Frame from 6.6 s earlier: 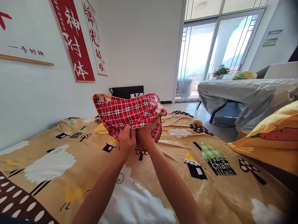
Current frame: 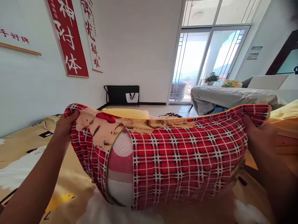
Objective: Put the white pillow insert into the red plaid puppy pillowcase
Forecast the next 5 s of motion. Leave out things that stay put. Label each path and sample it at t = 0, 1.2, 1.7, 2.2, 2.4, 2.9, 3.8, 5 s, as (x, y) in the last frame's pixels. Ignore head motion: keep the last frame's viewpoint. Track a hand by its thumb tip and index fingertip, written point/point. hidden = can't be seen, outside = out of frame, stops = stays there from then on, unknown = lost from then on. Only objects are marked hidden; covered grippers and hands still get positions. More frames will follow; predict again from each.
red plaid puppy pillowcase: (168, 159) (147, 166) (145, 168) (145, 165) (143, 166) (145, 169) (141, 167) (143, 165)
white pillow insert: (121, 163) (117, 153) (116, 153) (114, 150) (114, 147) (117, 149) (116, 148) hidden
right hand: (240, 118)/(239, 120) (202, 169)/(206, 175) (210, 179)/(213, 185) (199, 160)/(201, 157) (153, 144)/(154, 136) (185, 153)/(184, 150) unknown

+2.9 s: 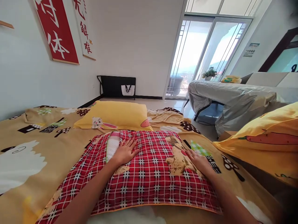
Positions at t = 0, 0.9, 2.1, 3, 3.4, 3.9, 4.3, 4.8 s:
red plaid puppy pillowcase: (142, 167) (139, 166) (141, 163) (139, 165) (141, 165) (143, 162) stops
left hand: (139, 150)/(137, 140) (120, 162)/(125, 154) (116, 142)/(117, 139) (113, 147)/(114, 140) (106, 149)/(109, 143) (102, 206)/(102, 198) (103, 200)/(107, 203) (102, 205)/(105, 208)

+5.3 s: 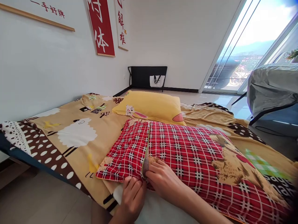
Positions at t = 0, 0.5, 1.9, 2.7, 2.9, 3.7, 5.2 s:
left hand: (141, 184)/(147, 184) (142, 182)/(146, 181) (142, 184)/(147, 181) (142, 183)/(146, 183) (142, 186)/(146, 185) (144, 183)/(147, 187) (144, 182)/(144, 191)
right hand: (149, 175)/(151, 182) (148, 173)/(150, 178) (148, 175)/(151, 180) (148, 174)/(150, 180) (148, 176)/(147, 182) (150, 179)/(149, 186) (150, 161)/(150, 167)

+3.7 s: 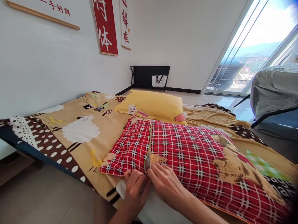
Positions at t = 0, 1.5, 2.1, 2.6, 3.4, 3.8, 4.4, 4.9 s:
red plaid puppy pillowcase: (181, 154) (180, 154) (179, 154) (180, 155) (190, 158) (192, 162) (197, 172) (196, 171)
left hand: (146, 178)/(149, 182) (146, 177)/(146, 185) (150, 160)/(150, 167) (155, 174)/(157, 180) (160, 146)/(160, 152) (166, 167)/(168, 174) (168, 183)/(172, 189) (163, 177)/(172, 177)
right hand: (153, 174)/(152, 181) (152, 157)/(152, 163) (153, 153)/(153, 158) (153, 131)/(154, 134) (162, 138)/(162, 141) (163, 134)/(163, 138) (170, 133)/(169, 138) (168, 139)/(168, 146)

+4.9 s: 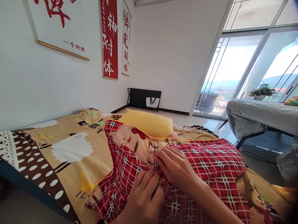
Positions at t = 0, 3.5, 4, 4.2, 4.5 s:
red plaid puppy pillowcase: (179, 184) (176, 167) (184, 176) (176, 169) (174, 166)
right hand: (158, 156)/(158, 162) outside outside outside unknown

